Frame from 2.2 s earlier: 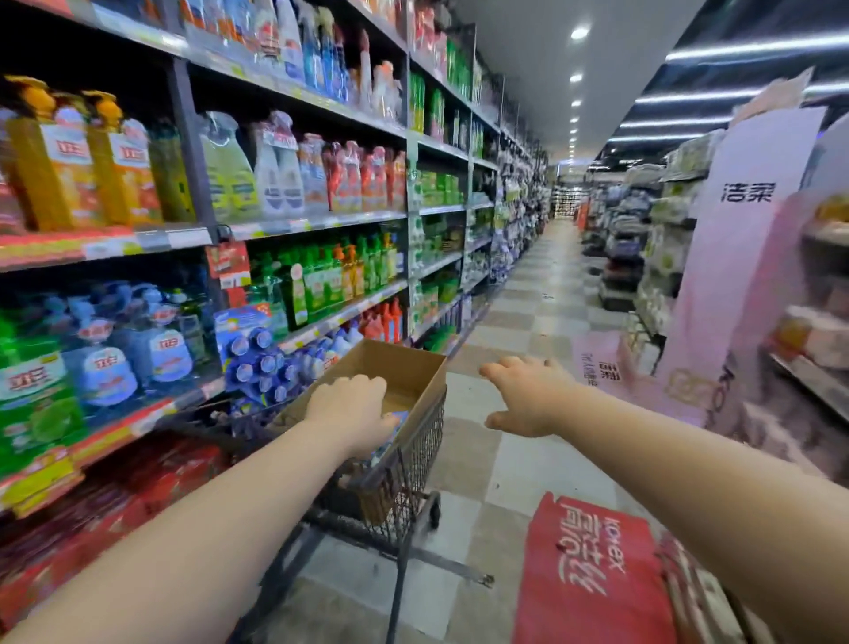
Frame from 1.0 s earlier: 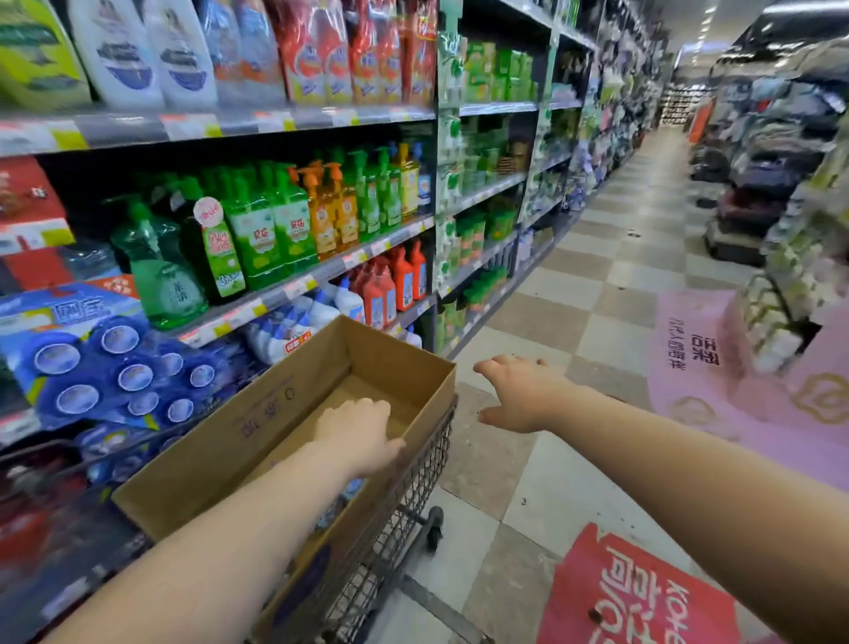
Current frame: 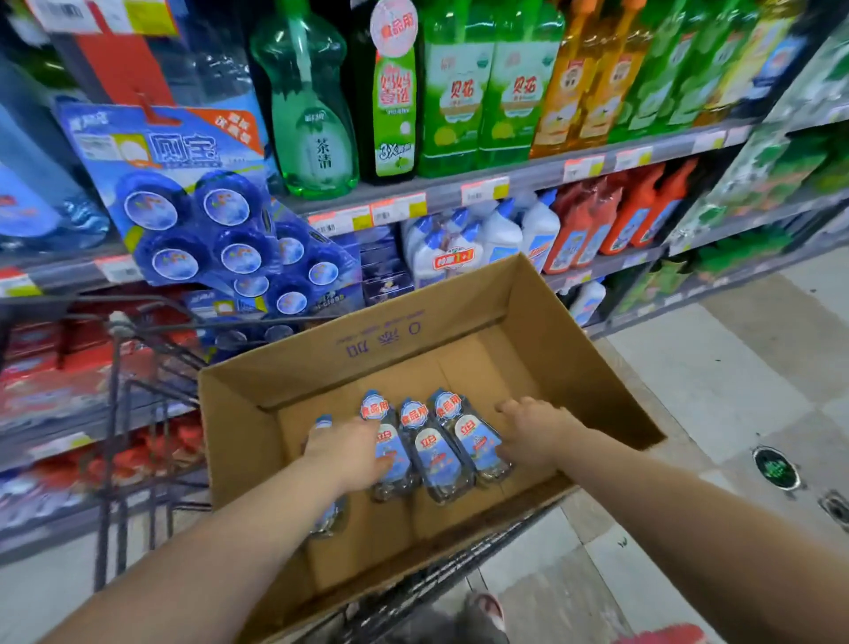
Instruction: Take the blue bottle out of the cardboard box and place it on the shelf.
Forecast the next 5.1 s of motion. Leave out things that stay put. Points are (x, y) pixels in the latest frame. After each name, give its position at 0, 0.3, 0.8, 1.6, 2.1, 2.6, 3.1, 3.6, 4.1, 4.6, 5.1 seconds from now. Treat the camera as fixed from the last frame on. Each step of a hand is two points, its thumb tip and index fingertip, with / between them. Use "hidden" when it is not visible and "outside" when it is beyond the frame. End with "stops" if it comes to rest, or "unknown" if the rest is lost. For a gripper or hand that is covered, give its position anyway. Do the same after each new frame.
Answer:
blue dish soap bottle: (385, 449) (385, 449) (383, 458) (382, 466) (322, 424) (60, 516) hidden hidden hidden hidden hidden
blue dish soap bottle: (471, 436) (471, 436) (471, 435) (473, 428) (415, 354) (218, 364) hidden hidden hidden hidden hidden
left hand: (394, 455)/(375, 432) (402, 453)/(382, 433) (392, 450)/(370, 446) (396, 438)/(381, 441) (342, 403)/(322, 403) (63, 500)/(52, 498) unknown
right hand: (490, 445)/(497, 406) (483, 436)/(485, 408) (463, 436)/(471, 416) (464, 436)/(470, 419) (406, 368)/(414, 341) (200, 384)/(197, 342) unknown

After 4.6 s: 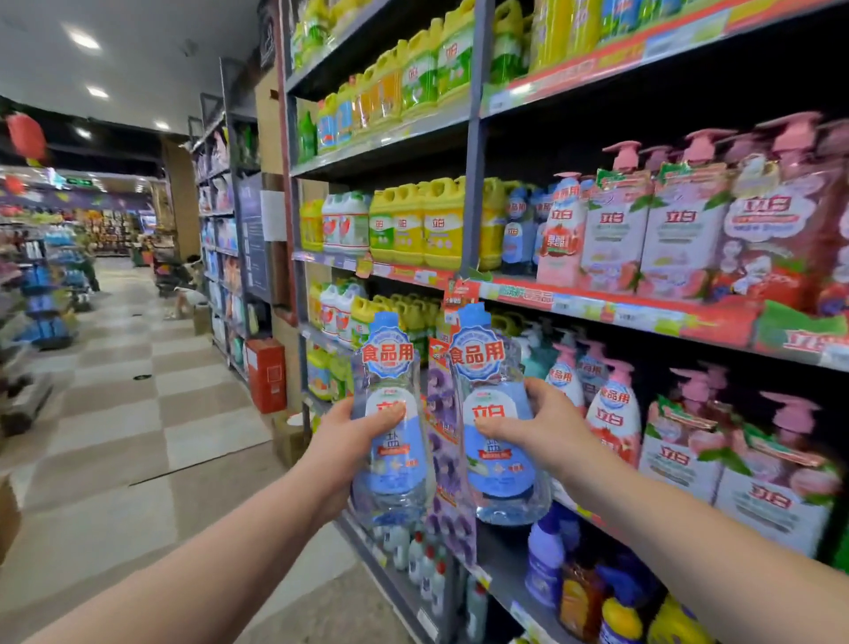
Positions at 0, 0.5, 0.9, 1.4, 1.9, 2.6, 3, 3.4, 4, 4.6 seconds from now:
blue dish soap bottle: (390, 425) (385, 319) (403, 285) (427, 255) (431, 247) (431, 248) (452, 234) (495, 222) (523, 236) (527, 236)
blue dish soap bottle: (492, 418) (449, 306) (478, 236) (500, 227) (502, 235) (507, 234) (498, 233) stops
left hand: (402, 409)/(398, 402) (393, 311)/(396, 310) (412, 282)/(413, 279) (432, 249)/(433, 248) (438, 244)/(440, 241) (434, 244)/(444, 241) (461, 232)/(461, 227) (505, 218)/(503, 210) (487, 242)/(485, 205) (486, 242)/(485, 205)
right hand: (473, 423)/(493, 396) (429, 309)/(459, 294) (464, 243)/(490, 230) (491, 231)/(511, 221) (491, 258)/(521, 228) (500, 255)/(527, 229) (501, 213)/(510, 220) (495, 210)/(511, 202) (521, 224)/(545, 211) (524, 252)/(562, 200)

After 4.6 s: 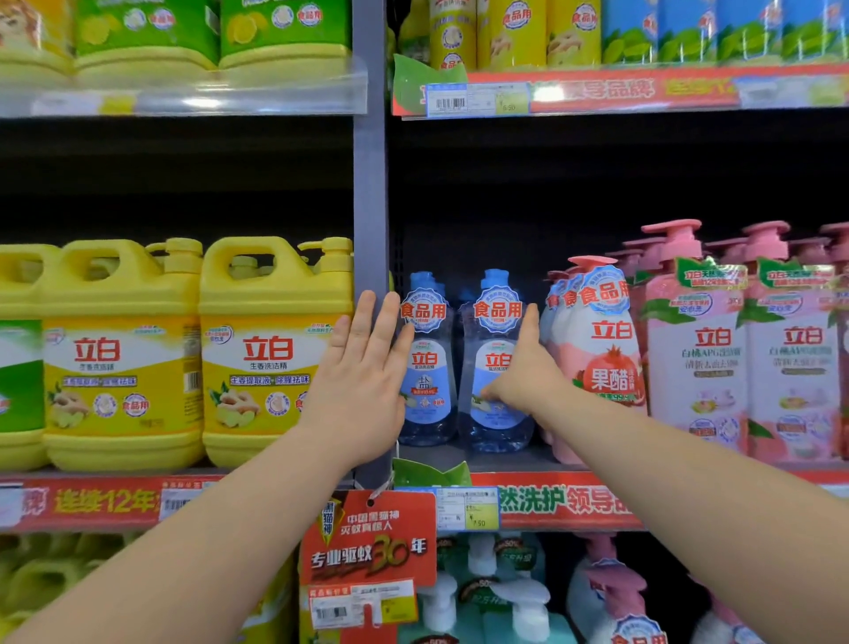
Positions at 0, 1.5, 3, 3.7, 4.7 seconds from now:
left hand: (408, 382)/(406, 304) (555, 532)/(520, 469) unknown
right hand: (479, 395)/(534, 300) (651, 541)/(637, 440) unknown

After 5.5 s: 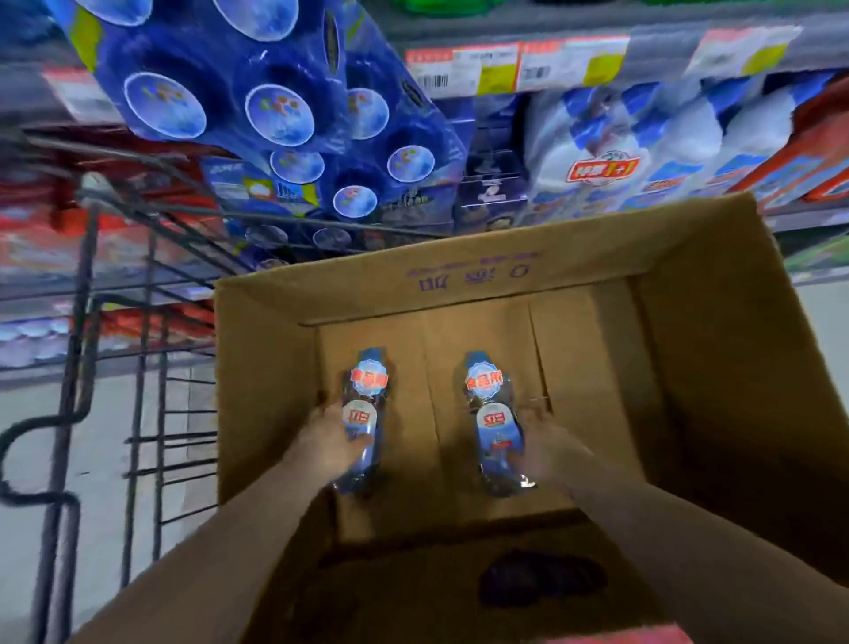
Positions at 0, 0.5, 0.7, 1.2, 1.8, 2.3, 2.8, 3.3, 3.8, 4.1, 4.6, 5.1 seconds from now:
blue dish soap bottle: (359, 422) (368, 429) (382, 435) (379, 397) outside hidden hidden hidden hidden hidden hidden hidden
blue dish soap bottle: (496, 424) (492, 425) (487, 426) (497, 380) (144, 370) hidden hidden hidden hidden hidden hidden hidden
left hand: (369, 440)/(347, 409) (384, 430)/(354, 419) (398, 435)/(379, 429) (399, 398)/(374, 389) outside unknown
right hand: (497, 450)/(510, 405) (475, 436)/(499, 421) (472, 437)/(484, 424) (478, 393)/(491, 376) (135, 381)/(155, 306) unknown

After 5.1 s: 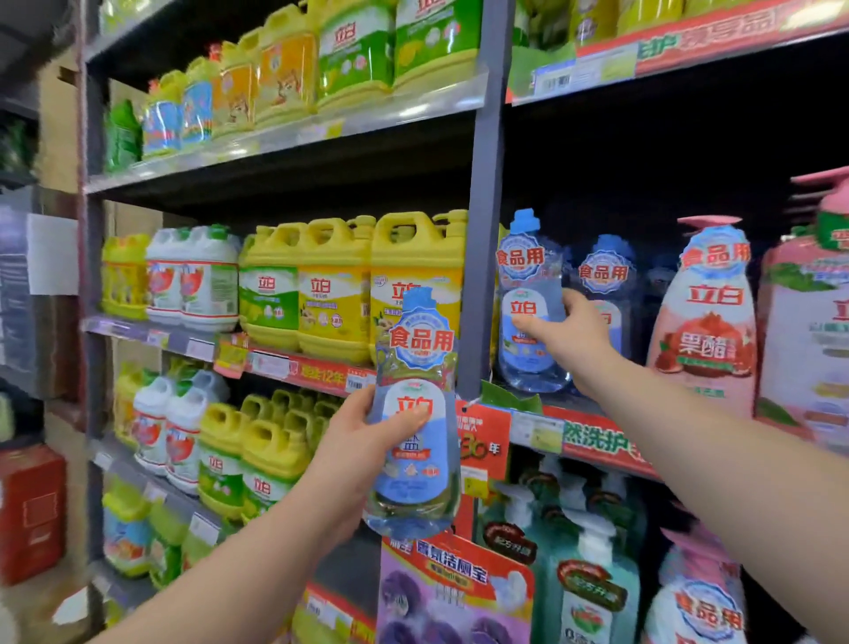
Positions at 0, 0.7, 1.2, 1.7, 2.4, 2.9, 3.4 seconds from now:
blue dish soap bottle: (414, 416) (442, 408) (501, 363) (593, 296) (601, 327) stops
left hand: (426, 412)/(415, 394) (453, 403)/(448, 388) (510, 359)/(499, 346) (578, 292)/(539, 256) (566, 362)/(532, 288) (556, 374)/(533, 291) (562, 371)/(533, 296)
right hand: (513, 314)/(537, 294) (513, 363)/(539, 328) (549, 262)/(545, 293) (570, 271)/(600, 235) (585, 296)/(625, 227) (582, 287)/(618, 225) (592, 288)/(602, 214)

